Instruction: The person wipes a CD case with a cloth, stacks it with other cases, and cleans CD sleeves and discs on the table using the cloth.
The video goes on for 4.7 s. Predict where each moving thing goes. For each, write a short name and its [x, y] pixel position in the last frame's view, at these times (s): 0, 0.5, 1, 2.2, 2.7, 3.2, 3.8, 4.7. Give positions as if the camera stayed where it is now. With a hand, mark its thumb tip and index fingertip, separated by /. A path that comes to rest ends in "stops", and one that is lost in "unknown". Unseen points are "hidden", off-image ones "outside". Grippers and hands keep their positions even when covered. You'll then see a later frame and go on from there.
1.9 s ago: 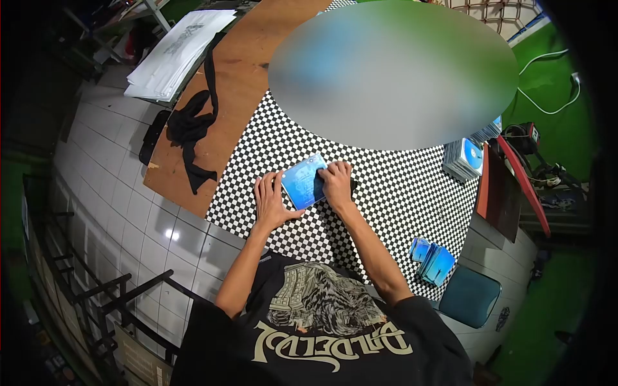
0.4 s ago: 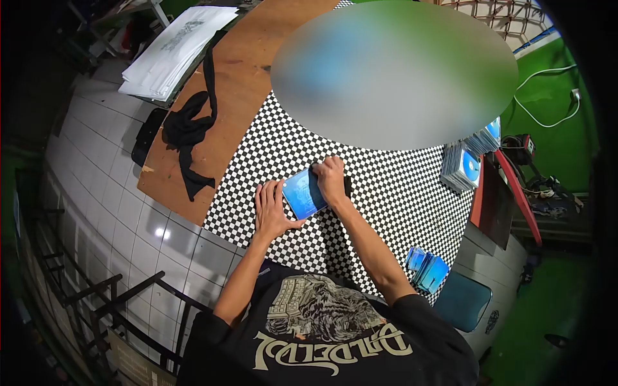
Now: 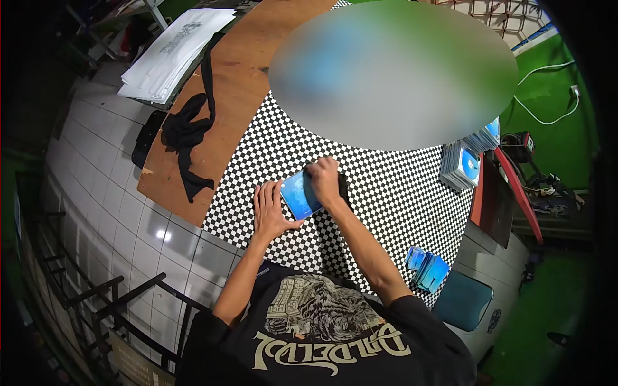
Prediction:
small black wiping cloth: [326, 187] [324, 193] [330, 199] [330, 198] [327, 200] [320, 200] [316, 196] [323, 206]
right hand: [312, 172]/[310, 168] [303, 183]/[299, 179] [318, 198]/[316, 194] [317, 196]/[315, 191] [313, 199]/[308, 191] [301, 191]/[295, 185] [291, 190]/[288, 181] [301, 224]/[298, 216]

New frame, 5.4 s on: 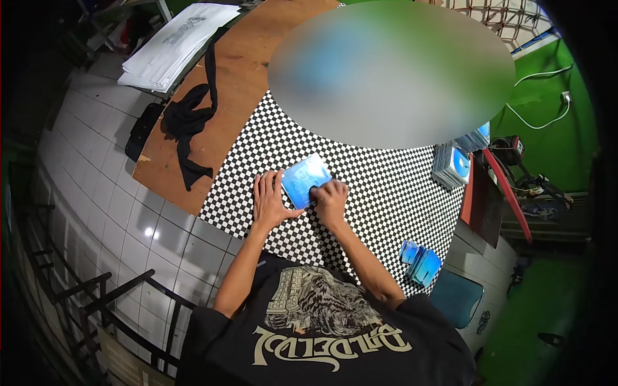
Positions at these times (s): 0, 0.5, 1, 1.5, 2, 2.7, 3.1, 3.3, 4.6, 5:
CD case with blue cover: [306, 180] [306, 180] [306, 180] [318, 178] [307, 171] [307, 167] [310, 155] [313, 158] [322, 71] [320, 68]
small black wiping cloth: [323, 196] [332, 185] [343, 189] [366, 202] stops
left hand: [299, 209]/[280, 169] [300, 210]/[278, 170] [301, 211]/[279, 170] [314, 205]/[297, 161] [271, 166]/[319, 169] [271, 160]/[318, 157] [277, 151]/[316, 147] [279, 155]/[305, 152] [310, 87]/[294, 69] [306, 79]/[293, 64]
right hand: [317, 193]/[314, 191] [331, 179]/[328, 178] [334, 197]/[331, 194] [359, 205]/[357, 202] [349, 203]/[348, 200] [310, 214]/[341, 148] [314, 197]/[339, 137] [324, 199]/[344, 137] [343, 87]/[347, 79] [335, 83]/[343, 76]

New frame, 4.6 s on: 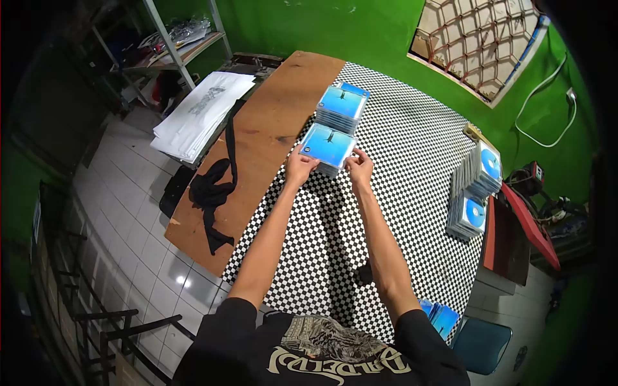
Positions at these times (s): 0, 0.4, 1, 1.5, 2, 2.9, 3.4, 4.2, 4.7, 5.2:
long black fabric rag: [212, 187] [212, 187] [213, 187] [218, 211] [217, 209] [227, 228] [260, 283] [260, 282] stops
left hand: [317, 162]/[302, 144] [313, 153]/[301, 140] [238, 170]/[233, 162] [234, 246]/[234, 243] [236, 185]/[228, 186] [217, 204]/[210, 194] [279, 268]/[276, 252] [279, 245]/[283, 237] [275, 243]/[274, 236] [279, 254]/[285, 247]
right hand: [346, 158]/[352, 149] [340, 155]/[348, 146] [341, 172]/[355, 159] [360, 235]/[362, 227] [364, 259]/[365, 253] [316, 259]/[312, 249] [290, 256]/[290, 252] [311, 243]/[314, 246] [311, 240]/[313, 242] [292, 262]/[294, 253]

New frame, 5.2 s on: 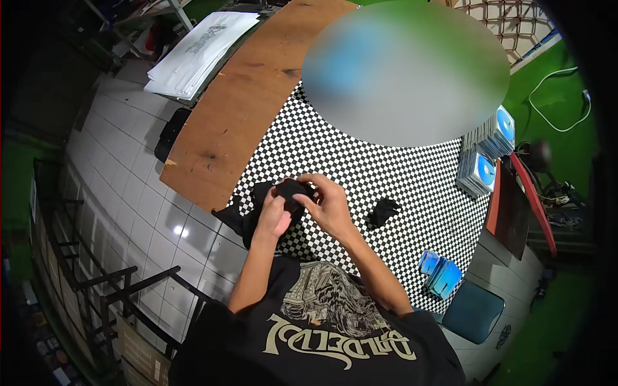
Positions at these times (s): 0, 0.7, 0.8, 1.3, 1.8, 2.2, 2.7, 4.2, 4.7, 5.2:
small black wiping cloth: [383, 212] [383, 212] [383, 212] [383, 212] [383, 212] [383, 212] [383, 212] [385, 210] [384, 212] [416, 215]
long black fabric rag: [263, 214] [276, 219] [277, 229] [254, 198] [243, 195] [247, 198] [241, 198] [256, 202] [198, 153] [199, 154]
left hand: [287, 187]/[294, 179] [296, 208]/[303, 208] [291, 218]/[304, 223] [260, 246]/[293, 244] [240, 248]/[269, 234] [244, 258]/[269, 237] [241, 265]/[259, 233] [261, 210]/[254, 199] [211, 152]/[199, 138] [276, 190]/[268, 175]
right hand: [303, 194]/[306, 184] [312, 224]/[318, 212] [318, 245]/[321, 226] [398, 239]/[378, 258] [396, 203]/[396, 197] [402, 208]/[402, 205] [404, 206]/[404, 202] [382, 209]/[388, 202] [378, 220]/[385, 210] [418, 212]/[424, 209]

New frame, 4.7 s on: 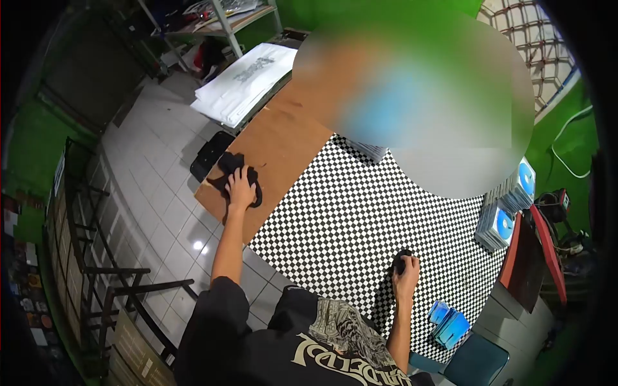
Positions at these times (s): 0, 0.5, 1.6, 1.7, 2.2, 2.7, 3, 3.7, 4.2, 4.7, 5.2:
small black wiping cloth: [402, 261] [431, 266] [425, 270] stops
clear CD case with white tray: [503, 226] [503, 226] [505, 220] [501, 221] [375, 251] [368, 256] [366, 258] [370, 254] stops
blue CD disc: [504, 226] [504, 226] [506, 220] [501, 222] [377, 253] [369, 257] [367, 259] [370, 256] stops
left hand: [249, 182]/[240, 167] [305, 228]/[299, 213] [301, 233]/[294, 217] [301, 233]/[293, 218] [303, 234]/[295, 220] [320, 244]/[315, 230] [349, 275]/[348, 240] [360, 280]/[379, 235] [363, 280]/[379, 233] [363, 279]/[380, 233] [358, 273]/[378, 222]
right hand: [396, 268]/[403, 259] [434, 263]/[440, 261] [488, 225]/[512, 223] [481, 228]/[507, 223] [355, 268]/[387, 251] [364, 272]/[390, 259] [378, 274]/[390, 265] [382, 276]/[389, 262] [379, 278]/[387, 262] stops

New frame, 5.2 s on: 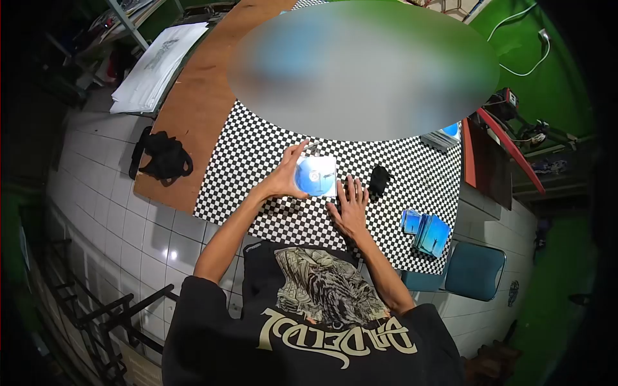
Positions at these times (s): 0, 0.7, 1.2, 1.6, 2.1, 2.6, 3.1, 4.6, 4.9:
blue CD disc: [315, 177] [315, 177] [312, 168] [312, 168] [312, 168] [312, 167] [314, 163] [290, 173] [278, 165]
left hand: [306, 199]/[307, 142] [260, 179]/[262, 183] [285, 176]/[280, 167] [291, 181]/[290, 166] unknown
right hand: [328, 203]/[338, 182] [330, 192]/[337, 178] [313, 187]/[318, 172] [307, 188]/[312, 169] [308, 187]/[313, 169] [309, 188]/[313, 167] [313, 183]/[318, 165] [297, 199]/[292, 175] [330, 180]/[333, 160]

